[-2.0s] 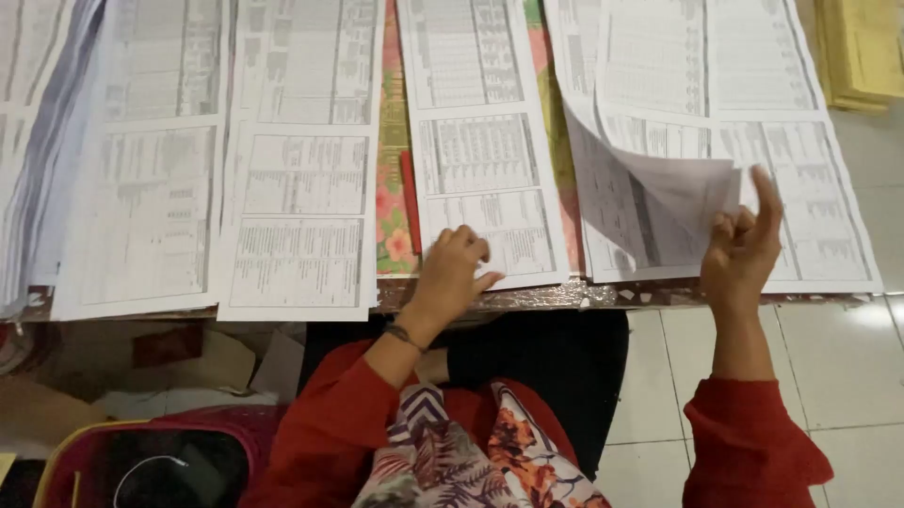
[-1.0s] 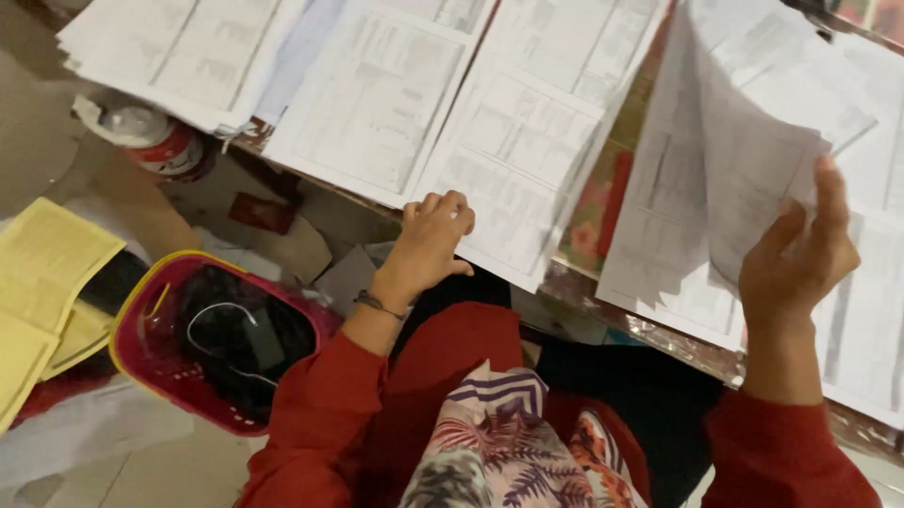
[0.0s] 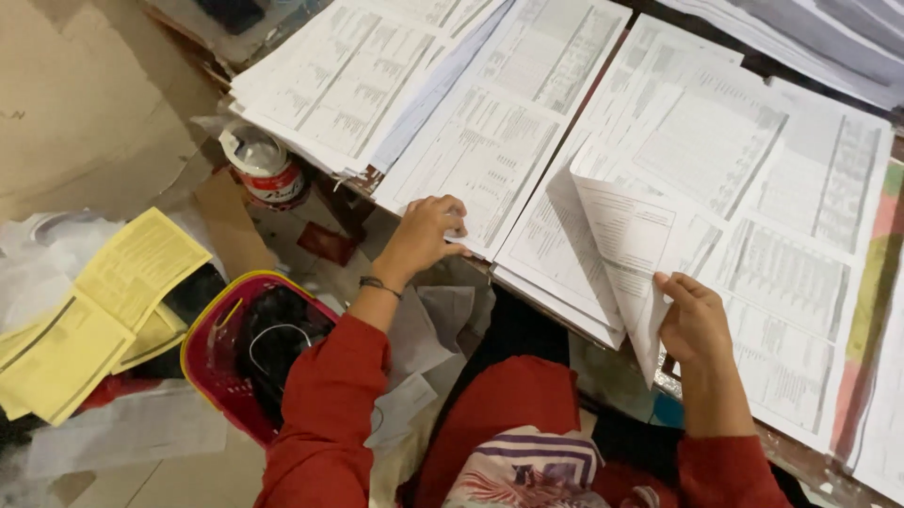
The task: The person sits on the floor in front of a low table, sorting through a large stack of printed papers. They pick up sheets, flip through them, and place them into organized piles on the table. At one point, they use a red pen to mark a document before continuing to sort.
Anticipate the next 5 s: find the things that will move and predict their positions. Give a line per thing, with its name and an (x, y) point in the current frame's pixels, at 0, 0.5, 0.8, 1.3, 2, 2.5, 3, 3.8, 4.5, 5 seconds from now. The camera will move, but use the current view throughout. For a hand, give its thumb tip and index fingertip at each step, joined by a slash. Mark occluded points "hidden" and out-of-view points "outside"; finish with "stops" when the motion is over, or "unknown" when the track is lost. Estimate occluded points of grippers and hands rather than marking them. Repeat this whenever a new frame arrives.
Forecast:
set of long printed white sheets: (678, 198) (720, 217) (840, 172) (660, 188) (578, 234) (575, 335) (680, 217) (608, 295) (632, 284) (435, 15)
left hand: (465, 255)/(461, 238) (479, 205)/(491, 181) (542, 314)/(580, 300) (457, 331)/(429, 303) (456, 307)/(455, 293) (370, 291)/(379, 252) (422, 145)/(382, 162) (459, 196)/(441, 190) (451, 204)/(465, 187) (294, 122)/(297, 109)
right hand: (658, 277)/(660, 287) (784, 281)/(803, 286) outside (574, 315)/(547, 291) (668, 314)/(675, 281) (828, 348)/(816, 318) unknown

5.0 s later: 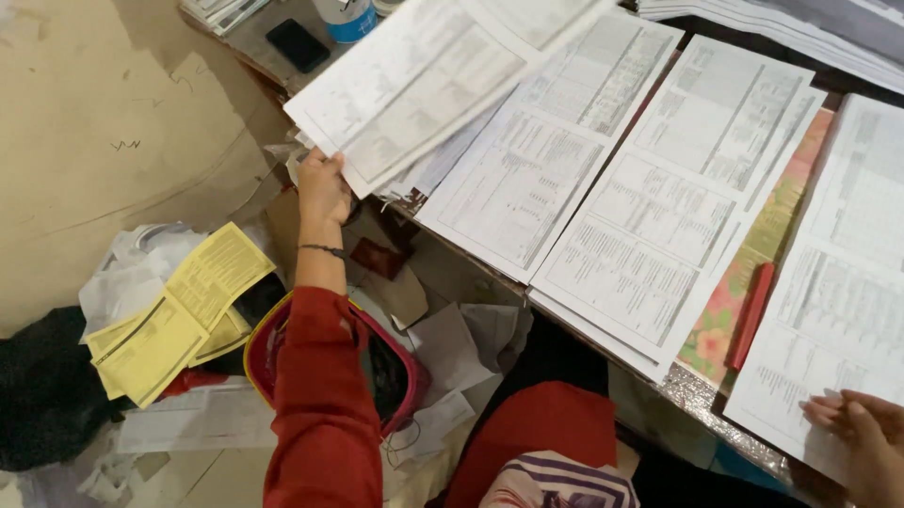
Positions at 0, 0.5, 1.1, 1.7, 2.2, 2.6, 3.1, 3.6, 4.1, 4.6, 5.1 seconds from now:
set of long printed white sheets: (473, 49) (463, 54) hidden hidden hidden hidden (432, 85) stops
set of long printed white sheets: hidden hidden outside outside outside outside outside outside outside outside (762, 205)
left hand: (340, 152)/(343, 141) (349, 146)/(352, 141) (592, 209)/(604, 200) outside outside outside (855, 439)/(847, 413) (765, 396)/(770, 390) (793, 415)/(780, 400) (646, 298)/(640, 287) (586, 289)/(576, 281)
right hand: (850, 402)/(841, 398) (856, 405)/(843, 402) outside outside outside outside outside (791, 417)/(808, 411) (802, 429)/(815, 385) outside (641, 282)/(631, 277)

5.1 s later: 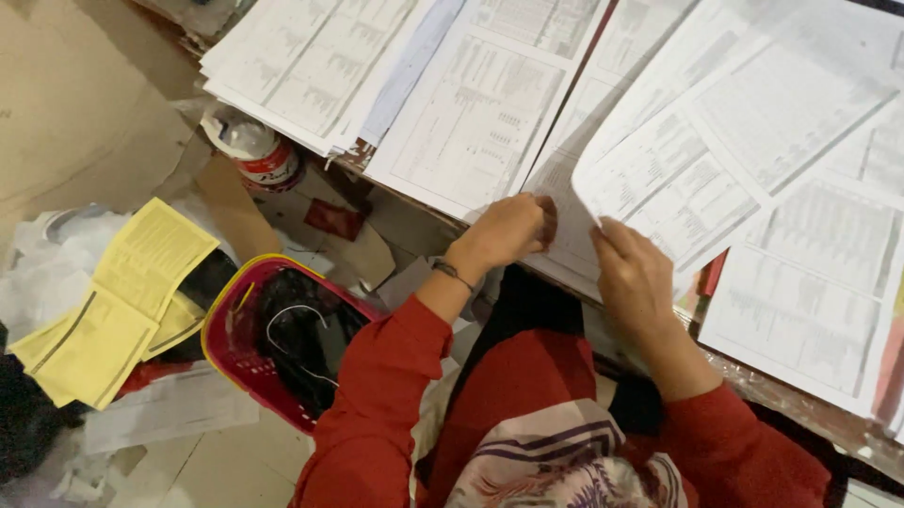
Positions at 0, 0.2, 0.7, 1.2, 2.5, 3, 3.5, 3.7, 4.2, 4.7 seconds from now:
set of long printed white sheets: (720, 148) (669, 130) (642, 103) (660, 104) hidden (652, 158) (666, 207) (663, 214) (575, 218) (660, 290)
left hand: (545, 251)/(534, 244) (541, 251)/(531, 244) (564, 240)/(568, 230) (458, 240)/(466, 193) (522, 275)/(545, 274) (483, 332)/(454, 307) (492, 301)/(510, 294) (485, 315)/(482, 302) (380, 285)/(386, 264) (406, 230)/(419, 232)
right hand: (600, 240)/(590, 235) (587, 245)/(580, 236) (571, 264)/(578, 247) (561, 283)/(581, 250) unknown

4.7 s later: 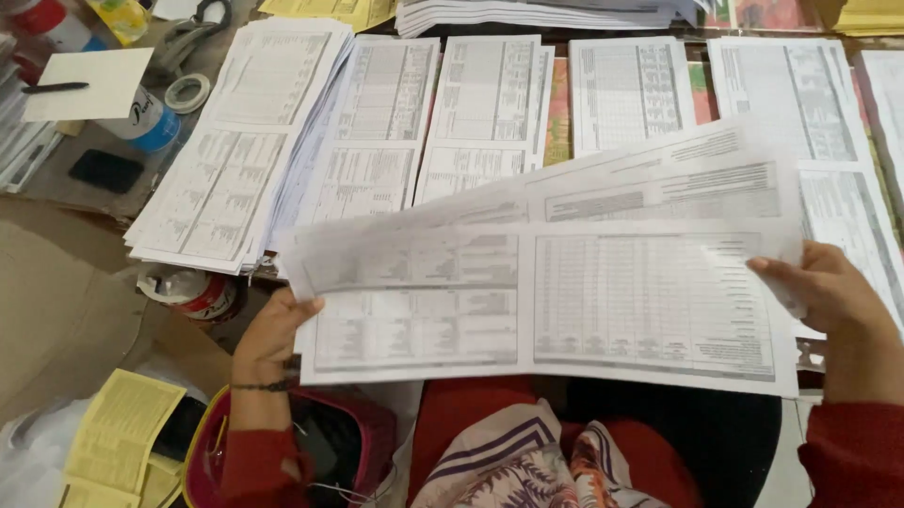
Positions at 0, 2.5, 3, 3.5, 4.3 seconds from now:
set of long printed white sheets: (537, 275) (563, 192) (571, 208) (435, 170) (254, 127)
left hand: (321, 301)/(335, 300) (350, 235)/(359, 219) (344, 243)/(357, 235) (247, 298)/(253, 282) (202, 244)/(197, 250)

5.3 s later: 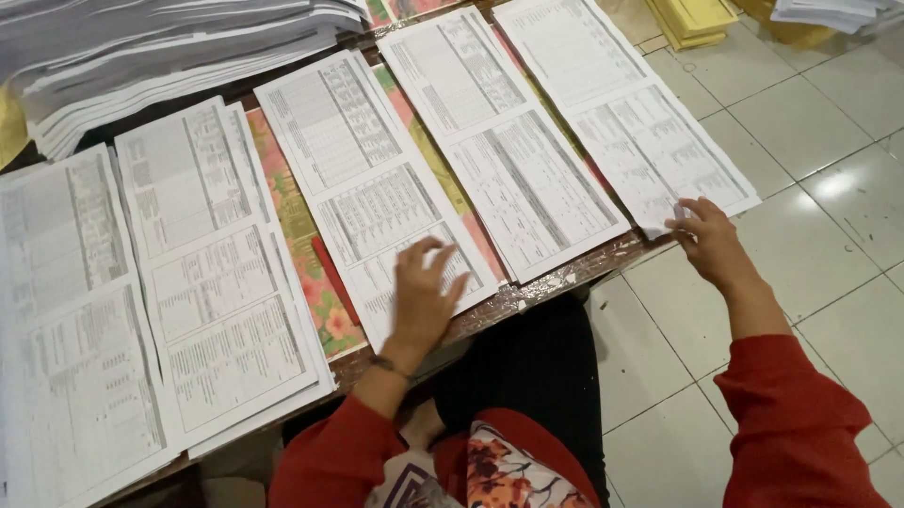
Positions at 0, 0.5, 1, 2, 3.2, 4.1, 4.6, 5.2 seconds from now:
set of long printed white sheets: (614, 102) (578, 88) (517, 128) (338, 182) (186, 266) (274, 218) (88, 234) (187, 317)
left hand: (468, 274)/(454, 245) (524, 280)/(518, 271) (491, 254)/(490, 239) (271, 363)/(254, 350) (193, 397)/(194, 392) (22, 475)/(35, 477) (225, 463)/(224, 459) (202, 504)/(206, 478)
right hand: (674, 235)/(663, 228) (613, 190)/(604, 186) (585, 224)/(573, 208) (424, 194)/(397, 179) (250, 374)/(241, 367) (356, 229)/(361, 222) (162, 251)/(135, 243) (227, 464)/(171, 489)

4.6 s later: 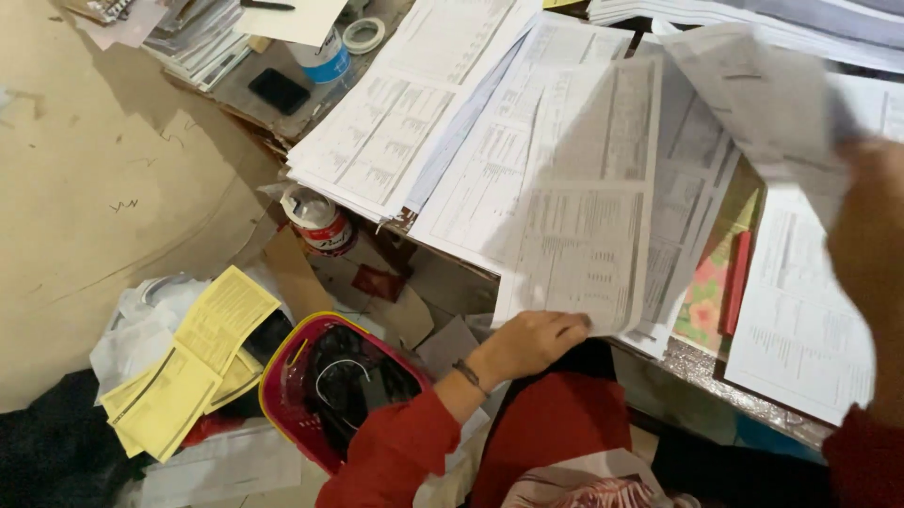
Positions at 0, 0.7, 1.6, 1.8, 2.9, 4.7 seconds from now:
set of long printed white sheets: (770, 113) (648, 213) (598, 330) (627, 332) (641, 295) (590, 221)
left hand: (571, 332)/(579, 330) (515, 334)/(520, 318) (385, 321)/(395, 294) (410, 295)/(418, 271) (454, 230)/(455, 217) (379, 247)/(386, 234)
right hand: (808, 169)/(790, 146) (565, 332)/(535, 311) outside outside/(896, 363) (903, 356)/outside outside/(857, 313)

